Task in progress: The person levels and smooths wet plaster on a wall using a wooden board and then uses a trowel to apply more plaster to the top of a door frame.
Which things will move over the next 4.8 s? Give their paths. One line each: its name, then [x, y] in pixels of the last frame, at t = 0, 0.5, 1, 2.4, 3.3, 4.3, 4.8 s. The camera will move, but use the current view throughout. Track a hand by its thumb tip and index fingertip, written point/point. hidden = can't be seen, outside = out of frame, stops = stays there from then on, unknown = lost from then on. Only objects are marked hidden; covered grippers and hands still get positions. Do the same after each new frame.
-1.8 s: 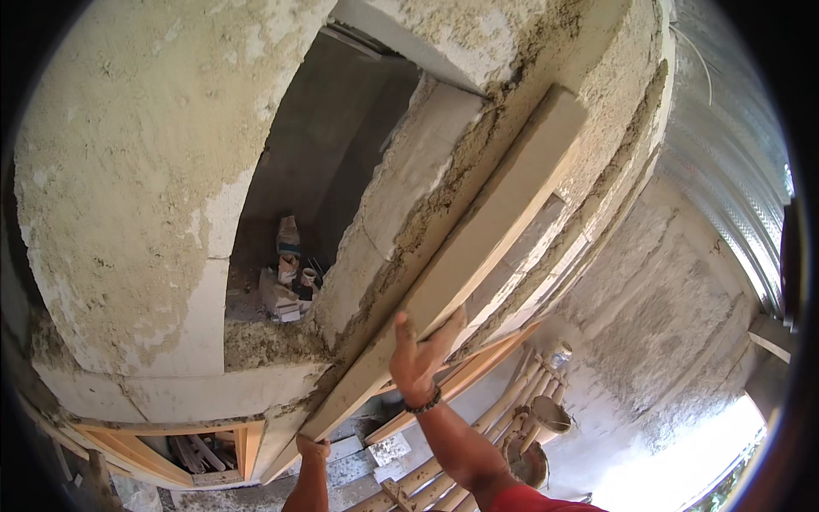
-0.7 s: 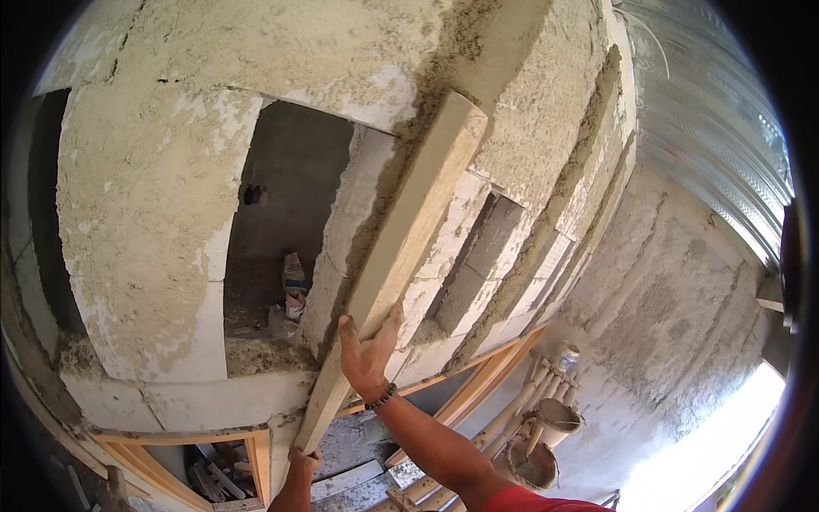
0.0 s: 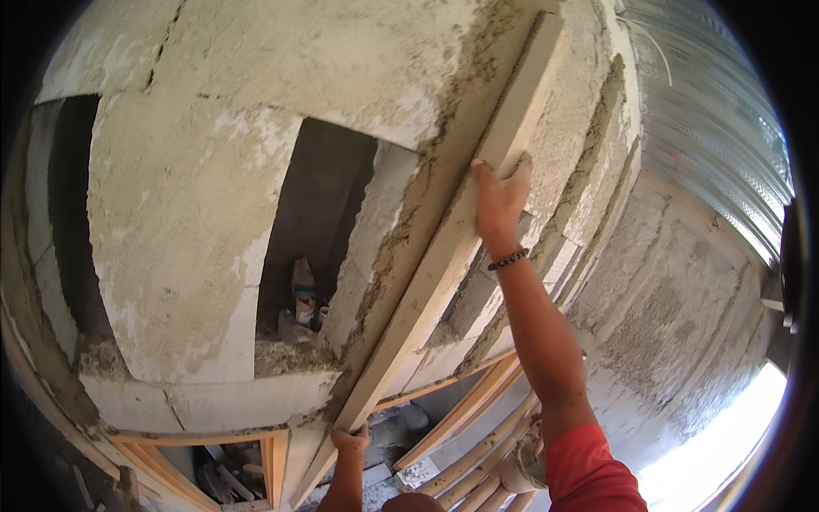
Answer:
long wooden board: [429, 284] [406, 366] [431, 286] [399, 250] [433, 271] [436, 262] [411, 289]
left hand: [332, 416]/[341, 406] [337, 425]/[349, 422] [320, 447]/[323, 444] [310, 435]/[315, 429] [329, 417]/[337, 412] [325, 411]/[334, 405] [337, 429]/[330, 419]

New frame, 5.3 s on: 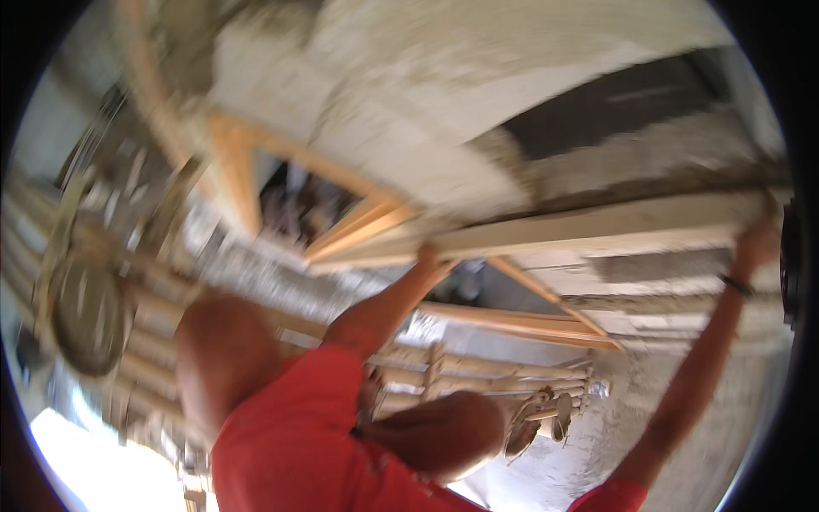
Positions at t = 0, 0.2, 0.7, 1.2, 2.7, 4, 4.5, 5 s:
long wooden board: [563, 230] [637, 204] [665, 207] [690, 220] [705, 217] [708, 194] [560, 235] [683, 210]
left hand: [434, 228]/[443, 231] [424, 231]/[432, 230] [418, 233]/[429, 232] [468, 228]/[479, 231] [500, 226]/[510, 231] [471, 220]/[489, 222] [501, 230]/[512, 242] [460, 242]/[470, 236]
right hand: [778, 197]/[779, 211] [718, 185]/[739, 226] [747, 200]/[751, 208] unknown

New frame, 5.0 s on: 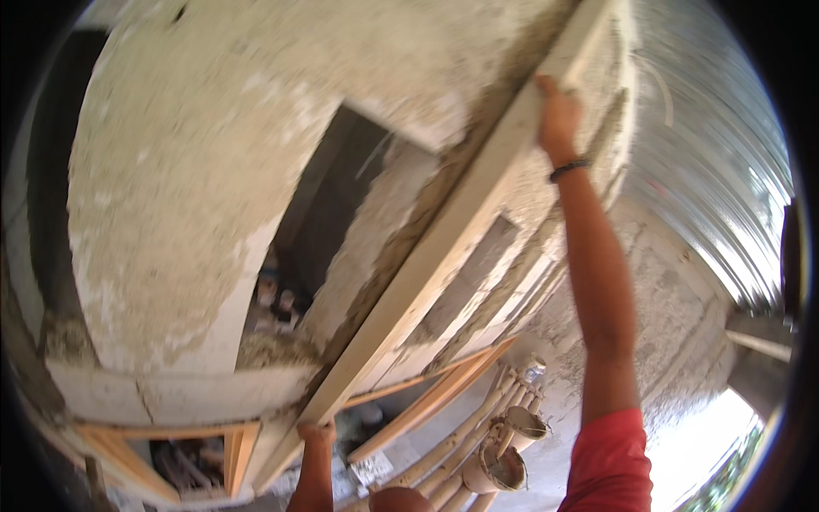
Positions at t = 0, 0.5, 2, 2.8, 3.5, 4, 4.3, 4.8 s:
long wooden board: [429, 256] [444, 227] [432, 211] [401, 253] [395, 256] [357, 259] [391, 262] [391, 312]
left hand: [311, 414]/[314, 403] [304, 409]/[310, 400] [287, 408]/[295, 399] [275, 424]/[281, 417] [277, 421]/[283, 415] [262, 428]/[269, 423] [278, 420]/[285, 412] [287, 420]/[294, 415]
right hand: [534, 78]/[545, 85] [519, 113]/[530, 115] [495, 113]/[516, 117] [463, 144]/[500, 142] [468, 144]/[495, 144] [410, 172]/[457, 164] [461, 139]/[489, 141] [487, 147]/[503, 152]

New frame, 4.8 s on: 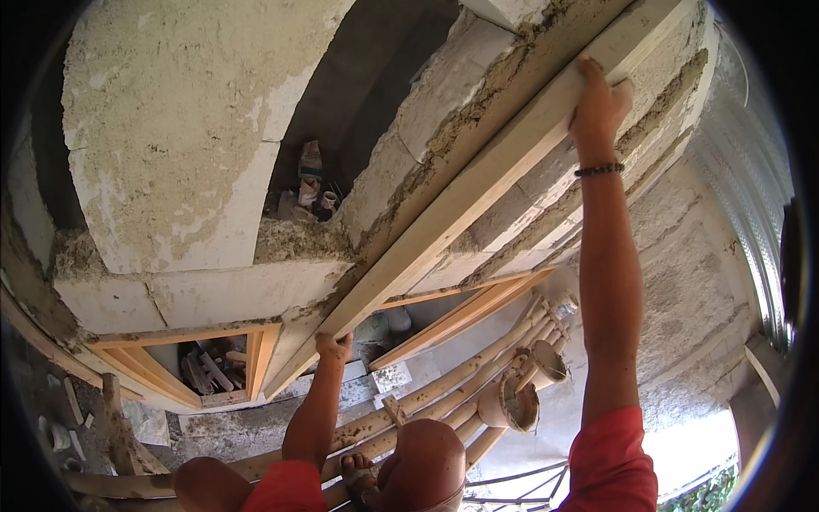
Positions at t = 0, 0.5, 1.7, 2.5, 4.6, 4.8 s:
long wooden board: [448, 218] [458, 198] [480, 159] [488, 136] [540, 144] [554, 138]
left hand: [318, 326]/[327, 320] [310, 332]/[318, 329] [304, 319]/[316, 314] [315, 309]/[323, 302] [338, 319]/[351, 312] [346, 318]/[357, 309]
right hand: [579, 57]/[594, 67] [544, 100]/[570, 106] [586, 40]/[597, 46] [590, 29]/[601, 33] [638, 48]/[644, 52] [649, 38]/[654, 42]

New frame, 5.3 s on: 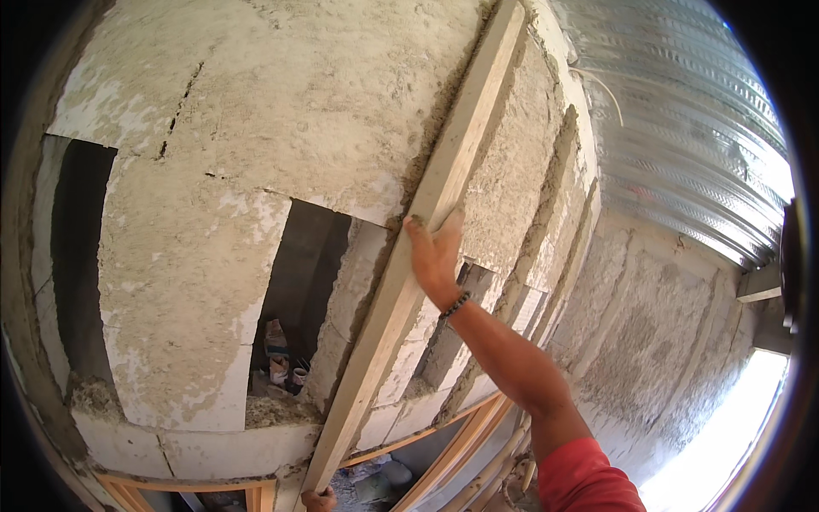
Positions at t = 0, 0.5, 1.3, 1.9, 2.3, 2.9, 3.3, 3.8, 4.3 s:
long wooden board: [394, 294] [390, 320] [414, 308] [413, 297] [414, 303] [416, 365] [435, 438] [440, 464] [424, 444]
left hand: [301, 485]/[306, 475] [306, 493]/[313, 486] [327, 466]/[335, 459] [316, 473]/[323, 465] [321, 467]/[329, 460] [304, 501]/[311, 498] outside outside [289, 502]/[288, 504]
right hand: [413, 217]/[433, 206] [406, 237]/[428, 227] [454, 166]/[466, 165] [448, 188]/[461, 186] [457, 182]/[470, 179] [434, 298]/[451, 293] [479, 358]/[492, 336] [477, 400]/[490, 375] [399, 455]/[419, 437]

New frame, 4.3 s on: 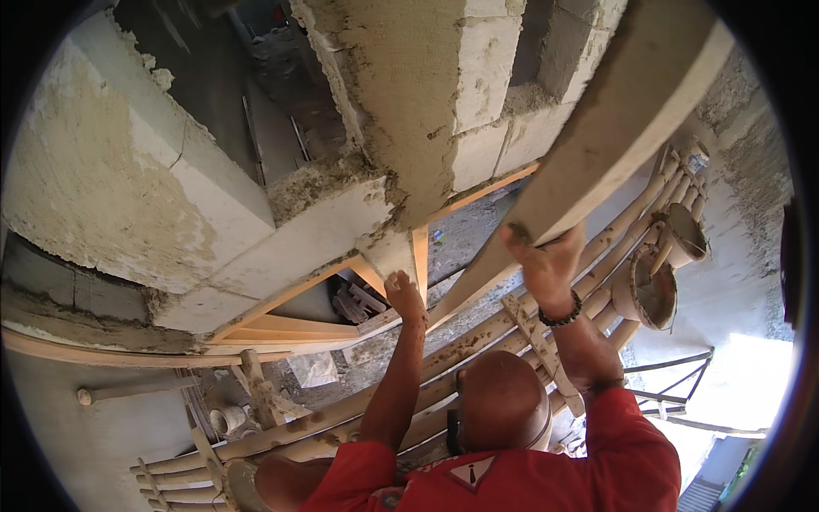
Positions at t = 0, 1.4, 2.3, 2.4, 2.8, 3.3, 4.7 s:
long wooden board: [544, 211] [345, 313] [319, 300] [316, 301] [309, 287] [316, 293] [334, 303]
left hand: [397, 272]/[398, 272] [374, 306]/[346, 306] [347, 308]/[326, 305] [342, 304]/[323, 303] [339, 293]/[311, 295] [347, 296]/[299, 314] [349, 381]/[343, 366]
right hand: [504, 229]/[537, 198] [450, 326]/[460, 329] [479, 325]/[475, 322] [480, 323]/[476, 319] [483, 324]/[479, 323] [567, 303]/[543, 269] [461, 341]/[457, 328]

